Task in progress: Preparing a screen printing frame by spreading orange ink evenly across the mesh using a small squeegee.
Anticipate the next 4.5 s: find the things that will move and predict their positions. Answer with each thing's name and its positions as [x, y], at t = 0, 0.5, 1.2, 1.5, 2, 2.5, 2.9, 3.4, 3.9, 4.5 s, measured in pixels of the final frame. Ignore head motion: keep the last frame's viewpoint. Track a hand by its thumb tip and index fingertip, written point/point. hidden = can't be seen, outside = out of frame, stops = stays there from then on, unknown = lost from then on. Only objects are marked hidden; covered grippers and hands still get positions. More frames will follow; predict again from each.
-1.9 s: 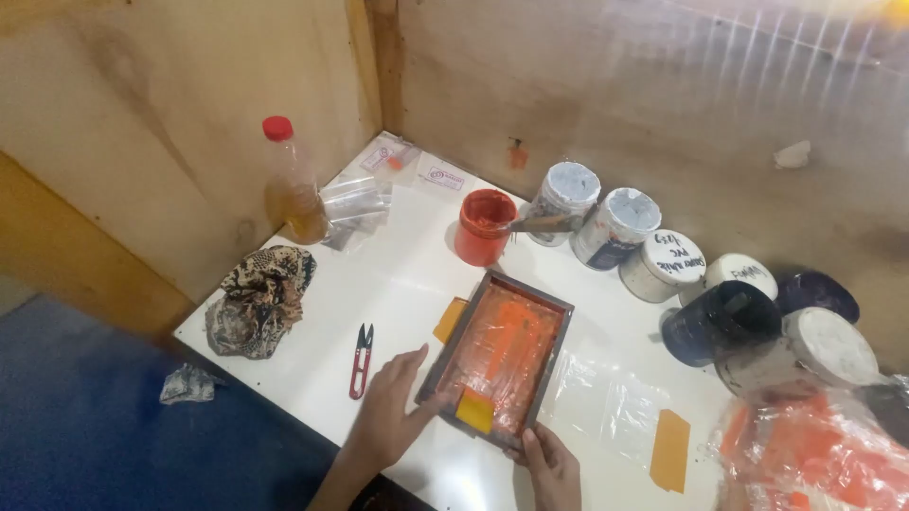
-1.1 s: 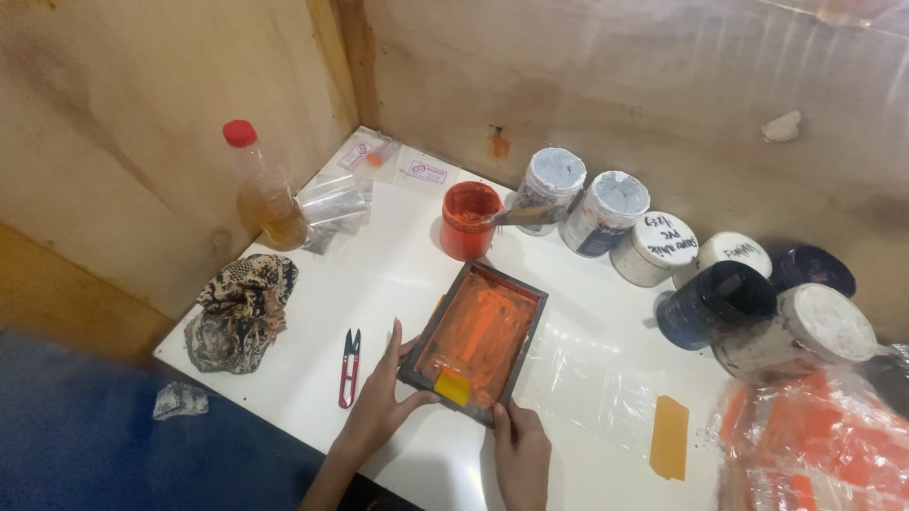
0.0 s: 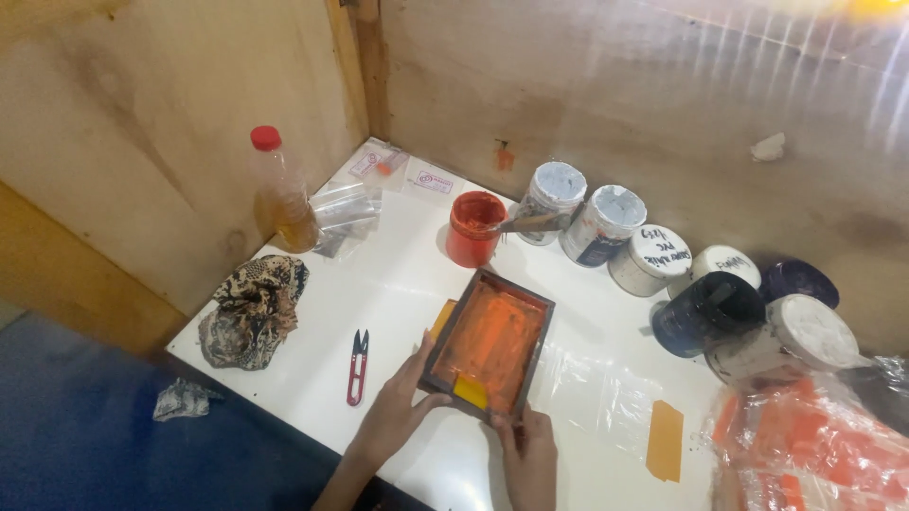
wooden screen printing frame with orange ink: [489, 346] [476, 344] [472, 342] [472, 342] [470, 342] [470, 342] [474, 337] [467, 344] stops
small yellow squeegee: [470, 390] [470, 390] [470, 390] [470, 390] [470, 390] [442, 394] [434, 376] [478, 302] [445, 361] [449, 344]
left hand: [452, 396]/[427, 330] [435, 398]/[412, 331] [430, 397]/[404, 329] [430, 397]/[404, 328] [427, 394]/[402, 328] [413, 413]/[437, 308] [403, 402]/[431, 315] [401, 366]/[421, 337] [399, 386]/[422, 330] [404, 382]/[423, 334]
right hand: [499, 420]/[511, 400] [479, 417]/[495, 394] [474, 415]/[486, 401] [474, 414]/[485, 405] [474, 415]/[485, 409] [433, 412]/[453, 377] [435, 398]/[441, 394] [490, 317]/[485, 310] [457, 382]/[455, 365] [479, 356]/[472, 346]

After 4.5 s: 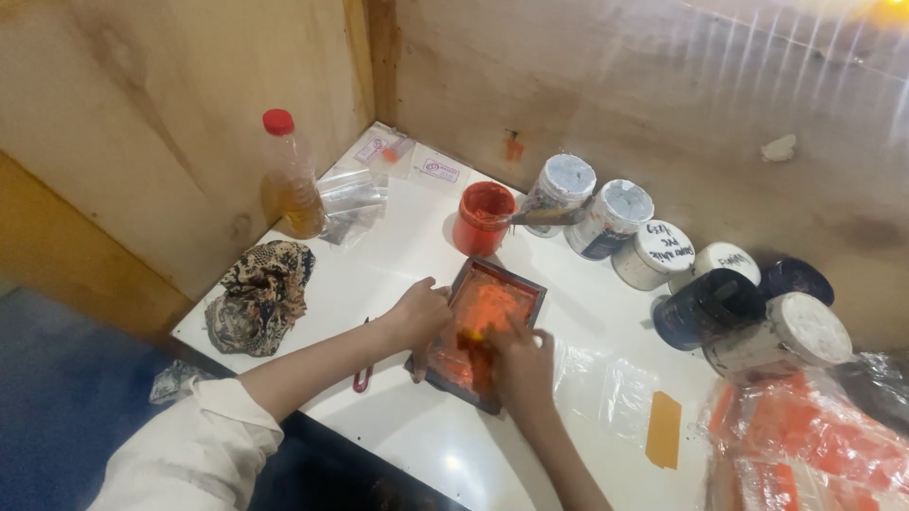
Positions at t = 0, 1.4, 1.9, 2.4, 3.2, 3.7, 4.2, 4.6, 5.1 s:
small yellow squeegee: [474, 336] [475, 352] [472, 330] [487, 310] [495, 324] [487, 307] [493, 297] [473, 329] [470, 338]
left hand: [416, 371]/[435, 323] [429, 369]/[431, 332] [424, 388]/[429, 335] [426, 333]/[433, 325] [422, 387]/[424, 335] [421, 355]/[428, 330] [416, 380]/[432, 327] [418, 369]/[431, 330] [421, 388]/[427, 336]
right hand: [490, 347]/[484, 337] [487, 366]/[483, 361] [475, 352]/[478, 334] [494, 318]/[493, 310] [502, 341]/[498, 330] [499, 317]/[495, 308] [509, 311]/[502, 296] [479, 345]/[477, 332] [494, 361]/[478, 337]

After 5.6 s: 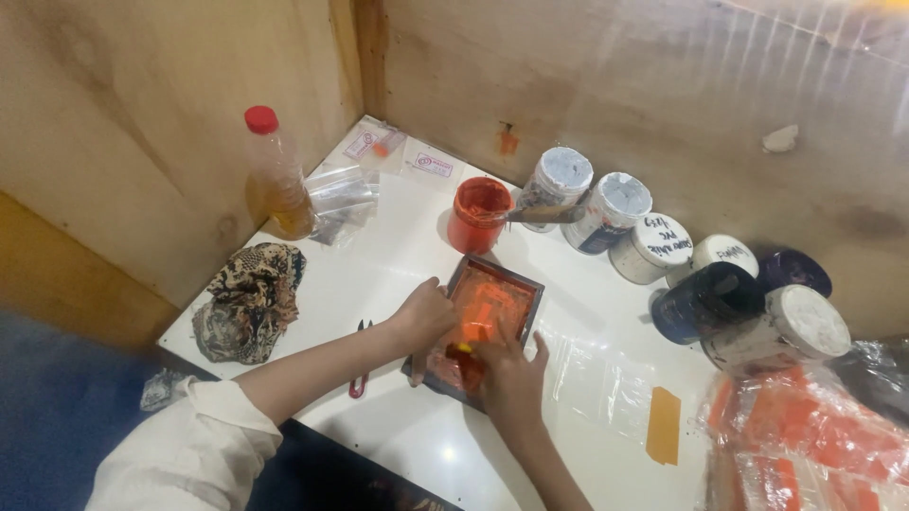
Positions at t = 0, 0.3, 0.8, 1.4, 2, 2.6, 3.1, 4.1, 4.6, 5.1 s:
small yellow squeegee: [463, 348] [495, 299] [482, 320] [474, 303] [500, 289] [460, 356] [465, 347] [479, 316] [496, 294] [466, 360]
left hand: [421, 391]/[423, 336] [422, 342]/[428, 330] [423, 339]/[427, 330] [420, 346]/[427, 333] [431, 352]/[426, 341] [410, 392]/[423, 344] [423, 342]/[428, 335] [422, 382]/[430, 334] [428, 372]/[431, 339] [430, 334]/[427, 332]
right hand: [473, 373]/[467, 354] [513, 310]/[502, 297] [501, 330]/[493, 319] [493, 309]/[479, 302] [518, 307]/[502, 292] [478, 384]/[466, 359] [480, 355]/[473, 346] [489, 333]/[482, 319] [514, 307]/[501, 302] [477, 375]/[474, 358]

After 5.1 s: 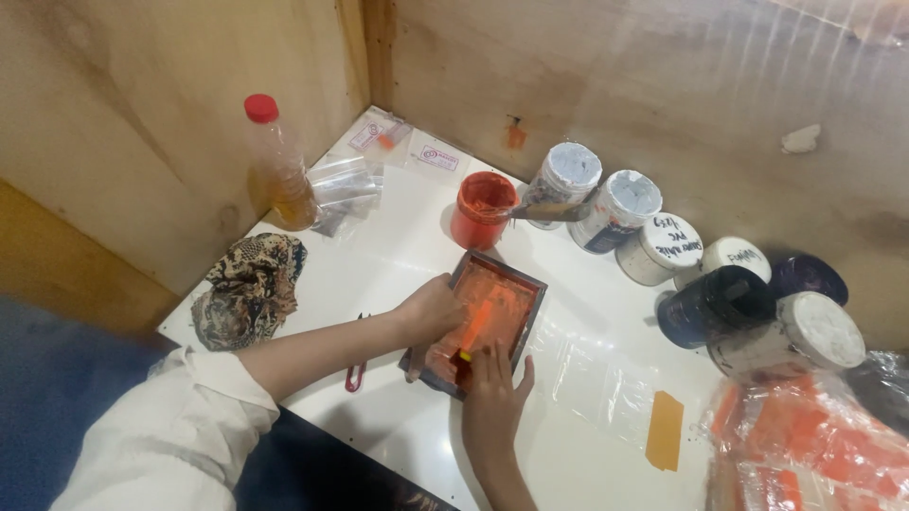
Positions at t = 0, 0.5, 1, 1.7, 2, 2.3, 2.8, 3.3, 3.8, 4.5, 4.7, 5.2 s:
small yellow squeegee: [464, 356] [464, 346] [472, 331] [477, 307] [456, 360] [480, 315] [496, 303] [457, 354] [465, 348] [468, 350] [469, 344] [463, 339]
left hand: [428, 329]/[424, 327] [425, 328]/[424, 328] [410, 387]/[426, 329] [412, 384]/[423, 331] [413, 385]/[419, 329] [417, 385]/[429, 330] [421, 338]/[424, 331] [413, 387]/[421, 333] [422, 380]/[422, 331] stops
right hand: [475, 371]/[472, 354] [465, 360]/[462, 349] [472, 354]/[470, 345] [488, 336]/[483, 314] [474, 374]/[465, 357] [497, 328]/[486, 322] [502, 311]/[501, 304] [471, 379]/[466, 353] [471, 371]/[469, 348] [482, 376]/[476, 344] [492, 368]/[477, 338] [487, 360]/[470, 344]

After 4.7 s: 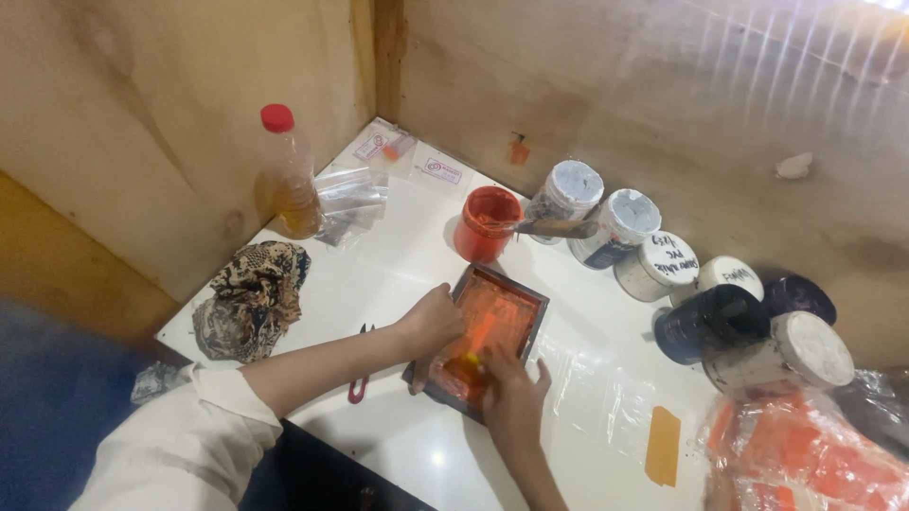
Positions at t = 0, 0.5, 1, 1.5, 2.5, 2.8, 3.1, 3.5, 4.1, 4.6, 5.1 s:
small yellow squeegee: [473, 359] [467, 355] [460, 371] [469, 353] [453, 374] [495, 313] [468, 368] [501, 303] [465, 374] [480, 326] [468, 358]
left hand: [421, 400]/[428, 343] [420, 395]/[428, 344] [418, 398]/[428, 350] [428, 385]/[429, 348] [439, 345]/[428, 343] [428, 392]/[426, 345] [420, 398]/[426, 344] [430, 355]/[425, 349] [432, 355]/[428, 350] [432, 351]/[432, 348] [414, 399]/[430, 347]
right hand: [495, 385]/[481, 354] [490, 376]/[474, 359] [467, 387]/[465, 372] [476, 374]/[474, 355] [456, 389]/[457, 372] [508, 336]/[493, 314] [475, 393]/[476, 361] [519, 309]/[506, 299] [472, 395]/[473, 379] [494, 343]/[483, 329] [487, 386]/[474, 360]

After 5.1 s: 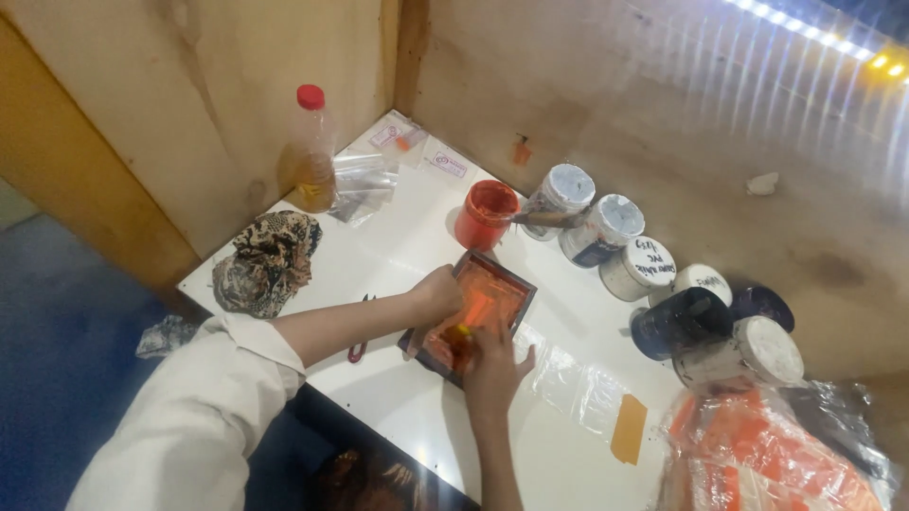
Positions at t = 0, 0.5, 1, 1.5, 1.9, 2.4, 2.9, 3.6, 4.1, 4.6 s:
small yellow squeegee: [460, 334] [458, 327] [488, 296] [467, 320] [468, 322] [462, 320] [433, 350] stops
left hand: [409, 363]/[426, 318] [409, 362]/[424, 313] [425, 323]/[425, 313] [409, 351]/[430, 314] [410, 364]/[421, 316] [410, 362]/[424, 314] [426, 315]/[423, 312] [451, 297]/[439, 287] stops
right hand: [476, 358]/[466, 332] [466, 343]/[460, 334] [502, 305]/[491, 296] [484, 341]/[478, 320] [492, 343]/[477, 326] [470, 344]/[468, 326] [455, 377]/[444, 352] [536, 374]/[519, 375] [524, 368]/[514, 367] [526, 369]/[514, 367]

